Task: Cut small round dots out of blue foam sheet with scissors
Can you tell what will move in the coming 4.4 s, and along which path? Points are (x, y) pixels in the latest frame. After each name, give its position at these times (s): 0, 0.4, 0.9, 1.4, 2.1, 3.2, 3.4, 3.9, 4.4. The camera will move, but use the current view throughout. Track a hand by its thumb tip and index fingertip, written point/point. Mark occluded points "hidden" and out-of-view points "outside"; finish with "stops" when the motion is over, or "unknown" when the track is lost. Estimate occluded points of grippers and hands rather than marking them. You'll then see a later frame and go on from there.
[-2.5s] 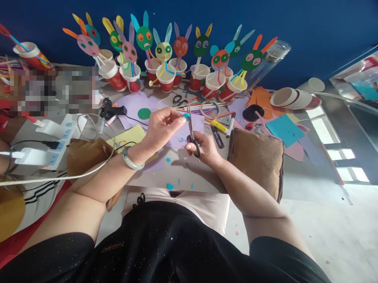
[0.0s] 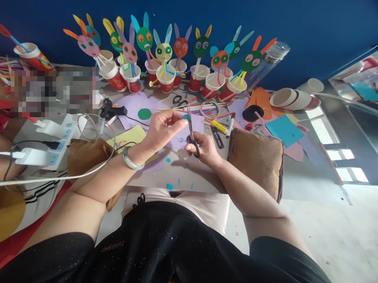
left hand: (188, 120)/(182, 125) (187, 122)/(182, 126) (186, 121)/(182, 125) (186, 121)/(182, 125) (184, 119)/(181, 124) (183, 119)/(179, 125) (183, 118)/(179, 125) (185, 106)/(178, 123) (187, 120)/(182, 123)

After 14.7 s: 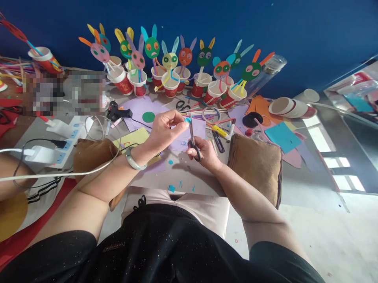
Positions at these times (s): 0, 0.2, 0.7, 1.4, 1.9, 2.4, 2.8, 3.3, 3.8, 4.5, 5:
left hand: (188, 123)/(182, 127) (191, 124)/(185, 125) (189, 125)/(185, 127) (191, 125)/(183, 128) (189, 125)/(183, 127) (186, 110)/(181, 127) (190, 124)/(186, 125) stops

